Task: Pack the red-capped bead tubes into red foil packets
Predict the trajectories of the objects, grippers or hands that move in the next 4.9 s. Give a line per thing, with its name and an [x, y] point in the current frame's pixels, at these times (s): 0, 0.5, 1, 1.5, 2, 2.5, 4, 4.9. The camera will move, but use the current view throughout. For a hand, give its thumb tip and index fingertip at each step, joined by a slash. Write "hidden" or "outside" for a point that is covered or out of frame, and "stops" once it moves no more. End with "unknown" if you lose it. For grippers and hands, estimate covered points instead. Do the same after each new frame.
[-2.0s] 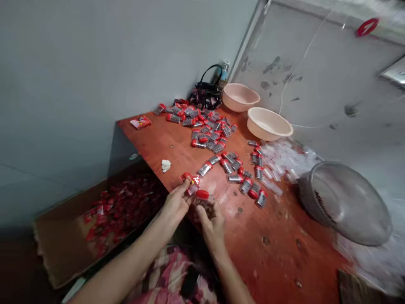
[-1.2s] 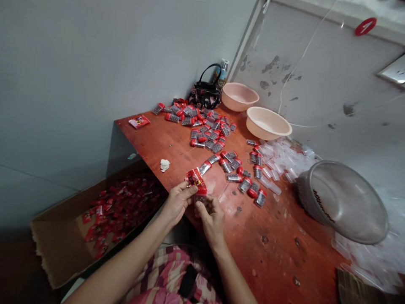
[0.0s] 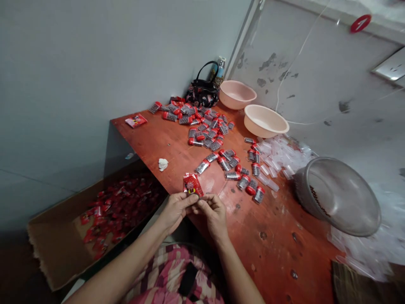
red-capped bead tube: [202, 167] [202, 167] [202, 167] [202, 167] [201, 167] [206, 174] [198, 191] hidden
red foil packet: hidden [192, 185] [192, 185] [193, 184] [189, 185] [180, 181] [195, 182] [145, 190]
left hand: [197, 196]/[199, 199] [187, 193]/[185, 179] [193, 187]/[196, 181] [192, 186]/[196, 181] [190, 187]/[191, 191] [180, 181]/[181, 182] [200, 189]/[201, 193] [170, 198]/[175, 191]
right hand: [201, 200]/[202, 200] [205, 194]/[204, 196] [205, 185]/[203, 188] [202, 181]/[204, 177] [203, 165]/[204, 171] [205, 175]/[206, 175] [200, 200]/[208, 188] [200, 194]/[201, 193]

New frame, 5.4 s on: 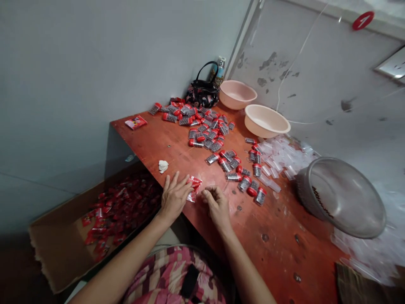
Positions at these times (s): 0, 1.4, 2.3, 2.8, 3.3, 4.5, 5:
red-capped bead tube: [234, 177] [200, 201] [198, 196] [196, 195] [192, 199] hidden hidden
red foil packet: [194, 188] [184, 182] [192, 183] [194, 184] [189, 184] hidden hidden
left hand: [194, 191]/[194, 184] [184, 182]/[184, 182] [197, 190]/[198, 189] [196, 190]/[198, 193] [188, 189]/[192, 191] [193, 189]/[195, 182] [192, 191]/[194, 182]
right hand: [206, 190]/[205, 190] [198, 208]/[200, 200] [195, 206]/[204, 190] [199, 203]/[206, 188] [198, 207]/[201, 206] [205, 197]/[204, 199] [201, 184]/[205, 177]

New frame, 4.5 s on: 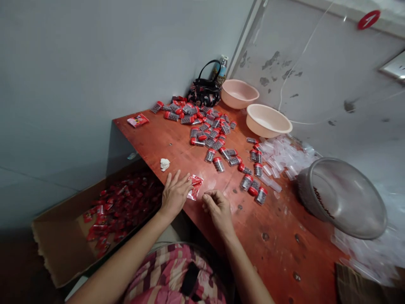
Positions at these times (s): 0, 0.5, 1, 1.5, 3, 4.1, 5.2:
red-capped bead tube: [218, 165] [218, 165] [219, 163] [202, 191] [199, 193] hidden hidden
red foil packet: [194, 187] [197, 190] [187, 187] [179, 179] [196, 180] hidden hidden
left hand: [194, 189]/[196, 181] [194, 190]/[195, 181] [186, 186]/[186, 190] [179, 179]/[179, 179] [199, 187]/[200, 188] [188, 195]/[187, 182] [189, 186]/[189, 191]
right hand: [206, 196]/[205, 198] [202, 183]/[207, 176] [214, 166]/[219, 164] [204, 197]/[204, 195] [202, 199]/[201, 196] [208, 192]/[207, 194] [207, 159]/[210, 161]

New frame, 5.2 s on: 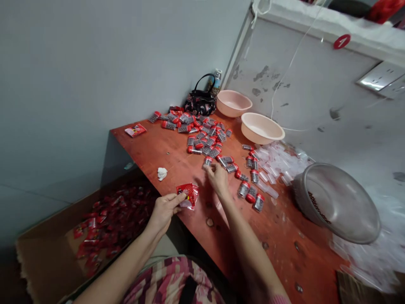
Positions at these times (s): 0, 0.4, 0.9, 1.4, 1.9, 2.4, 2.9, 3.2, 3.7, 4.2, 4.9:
red-capped bead tube: [208, 163] [203, 170] [195, 203] [194, 202] [194, 205] [193, 208] [194, 204] [194, 206] [194, 208] [196, 206] [192, 213]
red foil packet: [185, 195] [173, 189] [184, 186] [187, 187] [189, 188] [183, 192] [188, 188] [190, 189] [189, 190] [192, 191] [190, 193]
left hand: [186, 195]/[187, 200] [174, 190]/[174, 191] [184, 188]/[183, 187] [190, 193]/[191, 193] [195, 198]/[196, 200] [195, 200]/[197, 197] [194, 195]/[195, 196] [194, 197]/[195, 201] [192, 196]/[197, 198] [196, 201]/[197, 206] [195, 204]/[199, 205]
right hand: [205, 167]/[207, 169] [203, 173]/[203, 175] [196, 212]/[198, 209] [194, 211]/[195, 207] [195, 210]/[195, 207] [194, 214]/[194, 213] [195, 210]/[195, 207] [194, 213]/[195, 211] [195, 212]/[195, 209] [197, 213]/[197, 210] [193, 215]/[194, 215]

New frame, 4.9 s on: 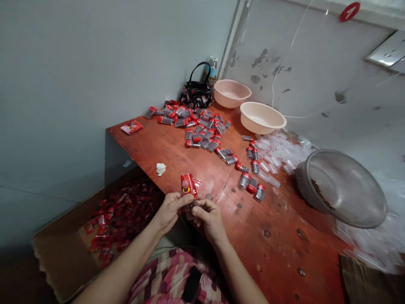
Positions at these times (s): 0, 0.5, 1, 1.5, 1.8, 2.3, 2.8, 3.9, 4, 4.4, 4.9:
red-capped bead tube: [190, 206] [196, 200] [194, 201] [191, 201] [186, 203] [183, 201] [169, 200] hidden hidden hidden hidden
red foil packet: [188, 187] [192, 181] [192, 190] [190, 190] [185, 192] [179, 193] [164, 194] hidden hidden hidden hidden
red-capped bead tube: [244, 180] [244, 180] [244, 180] [244, 180] [244, 180] [244, 180] [244, 180] [244, 180] [244, 180] [245, 179] [220, 195]
red foil packet: hidden hidden hidden hidden hidden [190, 188] [190, 188] [196, 188] [198, 192] [200, 197] [184, 186]
left hand: [193, 197]/[198, 197] [192, 194]/[199, 197] [195, 199]/[198, 200] [189, 198]/[193, 199] [184, 195]/[188, 199] [180, 198]/[184, 201] [162, 199]/[167, 198] [190, 196]/[186, 181] [193, 196]/[194, 192] [200, 201]/[199, 200] [186, 189]/[186, 190]
right hand: [193, 208]/[193, 208] [198, 201]/[198, 203] [197, 203]/[198, 203] [194, 207]/[195, 204] [191, 208]/[192, 207] [189, 210]/[190, 204] [180, 205]/[181, 202] [201, 185]/[204, 177] [200, 188]/[203, 179] [244, 176]/[247, 176] [220, 200]/[219, 198]

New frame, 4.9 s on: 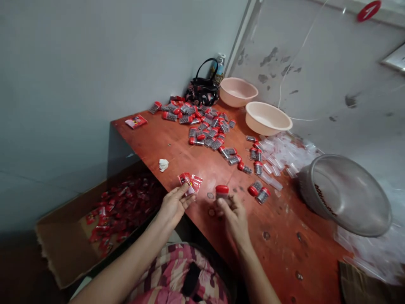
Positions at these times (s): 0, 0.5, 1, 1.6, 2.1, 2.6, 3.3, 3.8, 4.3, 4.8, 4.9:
red-capped bead tube: [222, 194] [203, 201] [204, 201] [208, 202] [207, 200] [205, 197] [201, 199] hidden hidden hidden hidden
red foil packet: [187, 183] [191, 183] [191, 182] [192, 183] [195, 185] [202, 184] [199, 186] [145, 184] hidden hidden hidden
left hand: [188, 186]/[187, 187] [194, 185]/[193, 186] [195, 186]/[196, 185] [193, 185]/[194, 186] [197, 187]/[198, 188] [205, 191]/[206, 191] [202, 194]/[205, 197] [158, 195]/[166, 189] [193, 188]/[196, 183] [201, 190]/[201, 188] [202, 191]/[202, 189]
right hand: [222, 199]/[220, 197] [203, 209]/[202, 207] [205, 208]/[205, 206] [207, 209]/[208, 205] [207, 207]/[207, 204] [205, 207]/[205, 203] [205, 208]/[208, 201] [208, 199]/[209, 200] [208, 192]/[207, 195] [206, 183]/[208, 175] [208, 183]/[209, 176]

